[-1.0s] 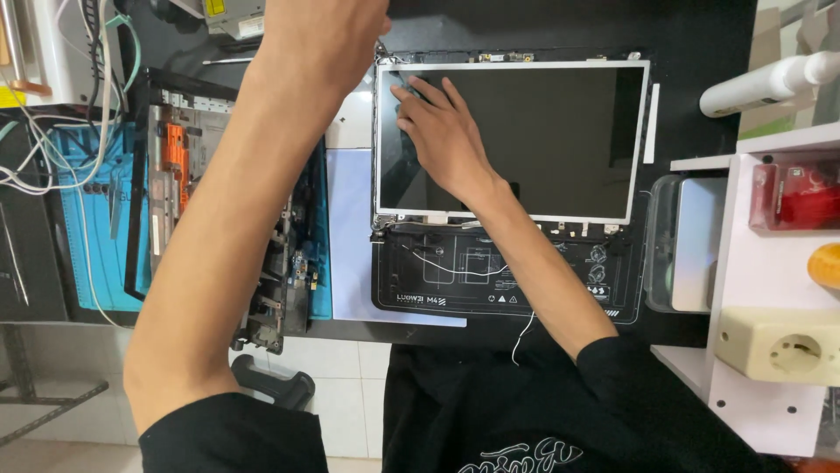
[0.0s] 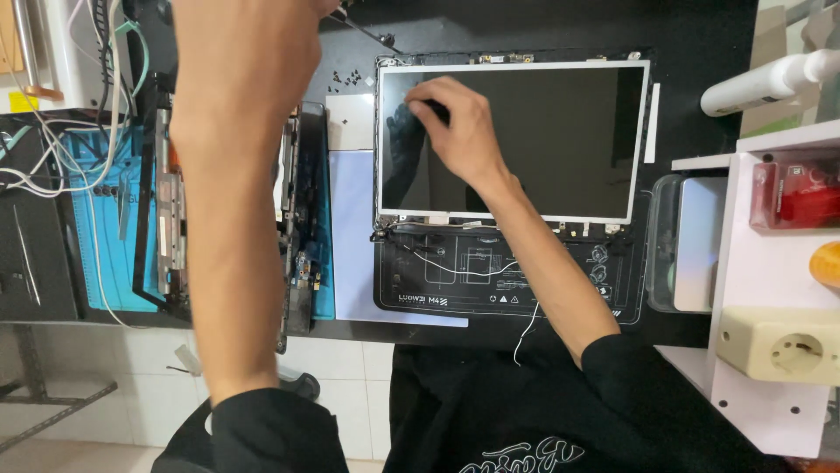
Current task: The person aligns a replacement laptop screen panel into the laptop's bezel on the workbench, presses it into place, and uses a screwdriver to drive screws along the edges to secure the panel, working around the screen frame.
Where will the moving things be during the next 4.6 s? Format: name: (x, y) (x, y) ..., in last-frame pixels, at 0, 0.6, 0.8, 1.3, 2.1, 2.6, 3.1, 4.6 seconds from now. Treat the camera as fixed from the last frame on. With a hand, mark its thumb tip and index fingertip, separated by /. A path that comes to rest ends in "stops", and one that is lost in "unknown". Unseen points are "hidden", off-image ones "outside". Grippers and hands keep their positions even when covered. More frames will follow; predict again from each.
blue and black screwdriver: hidden (358, 63) (352, 64) (335, 40) (328, 50) (342, 65) (354, 67) (331, 62)
right hand: (415, 106)/(414, 101) (466, 71)/(462, 63) (476, 67)/(471, 65) (459, 43)/(457, 35) (453, 52)/(449, 37) (456, 69)/(452, 52) (451, 76)/(459, 67) (400, 123)/(398, 80)

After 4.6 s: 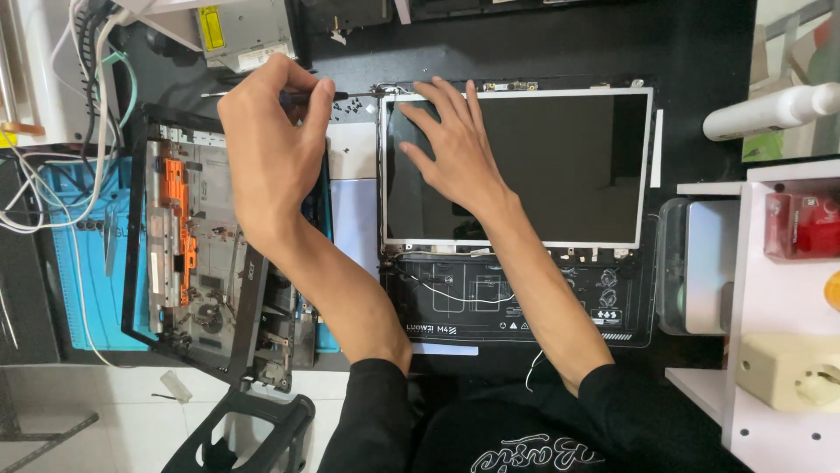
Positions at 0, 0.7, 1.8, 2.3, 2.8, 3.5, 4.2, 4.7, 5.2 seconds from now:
blue and black screwdriver: (340, 96) (369, 71) (385, 77) hidden hidden hidden hidden hidden hidden
left hand: (328, 80)/(310, 88) (359, 47)/(335, 55) (356, 40)/(358, 40) (370, 34)/(370, 33) (369, 34)/(374, 32) (375, 36)/(376, 39) (364, 38)/(370, 39) (369, 38)/(374, 39) (356, 64)/(355, 62)

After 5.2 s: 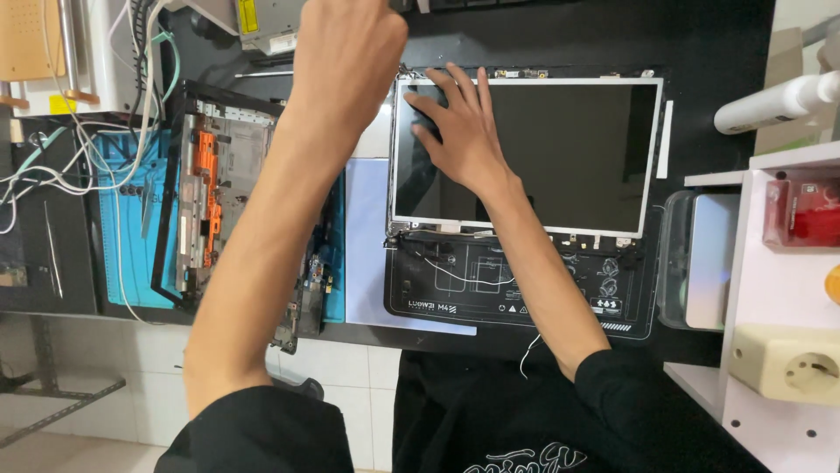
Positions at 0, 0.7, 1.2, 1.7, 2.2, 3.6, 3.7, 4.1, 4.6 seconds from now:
blue and black screwdriver: hidden (372, 201) (377, 221) (386, 219) (388, 217) (386, 222) (378, 224) stops
left hand: (376, 42)/(375, 41) (366, 216)/(379, 222) (368, 236)/(379, 240) (375, 234)/(387, 231) (378, 232)/(391, 226) (372, 236)/(390, 226) stops
right hand: (415, 129)/(408, 99) (423, 134)/(398, 120) (417, 142)/(397, 129) (419, 143)/(397, 135) (430, 168)/(407, 172) (413, 224)/(404, 204) stops

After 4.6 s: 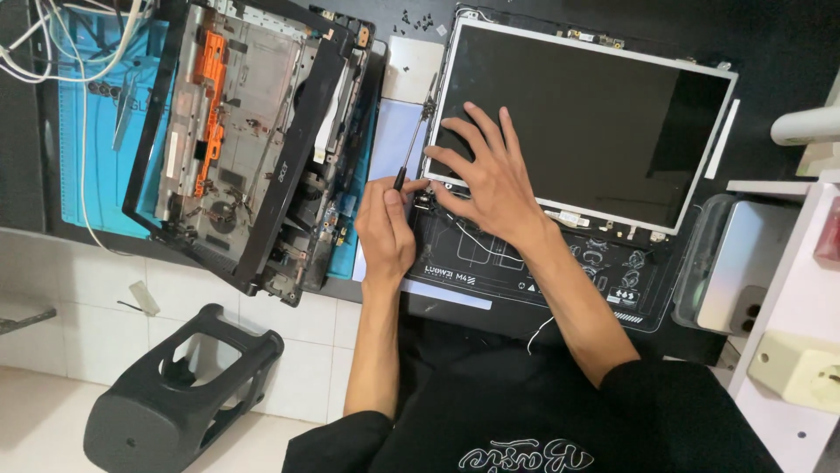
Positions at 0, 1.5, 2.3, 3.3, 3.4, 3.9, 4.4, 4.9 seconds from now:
blue and black screwdriver: (402, 175) (399, 178) (408, 179) (400, 175) (394, 179) (374, 168) (386, 5) outside
left hand: (392, 186)/(412, 183) (388, 190)/(410, 179) (402, 191)/(417, 182) (393, 189)/(405, 192) (390, 191)/(399, 190) (369, 184)/(357, 170) outside outside

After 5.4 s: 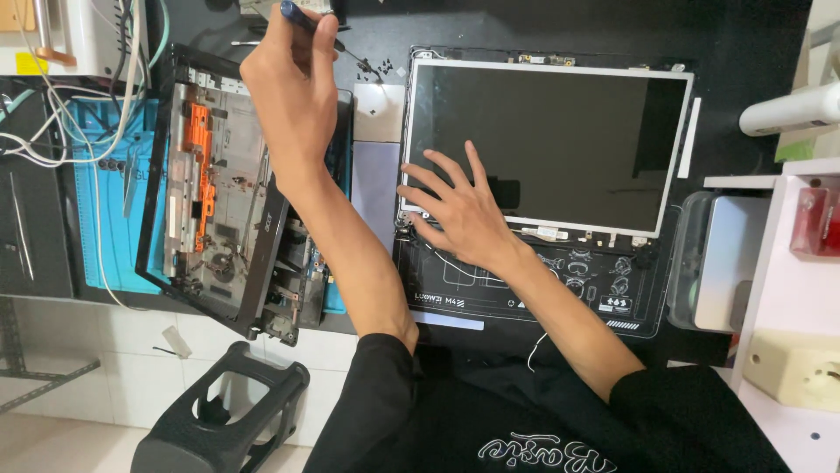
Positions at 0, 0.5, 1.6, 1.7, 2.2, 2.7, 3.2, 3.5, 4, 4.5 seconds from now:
blue and black screwdriver: (331, 41) (345, 67) (390, 93) (387, 101) (351, 156) (357, 206) (361, 207) (360, 225) (387, 213) hidden
left hand: (326, 16)/(317, 24) (319, 23)/(316, 36) (375, 58)/(367, 71) (374, 71)/(365, 83) (341, 140)/(337, 146) (358, 194)/(348, 197) (362, 195)/(351, 198) (362, 222)/(360, 212) (370, 219)/(345, 215) (375, 236)/(383, 214)
right hand: (411, 219)/(402, 193) (426, 191)/(429, 171) (459, 154)/(457, 146) (459, 155)/(456, 147) (435, 178)/(430, 153) (421, 205)/(399, 199) (424, 211)/(402, 208) stops

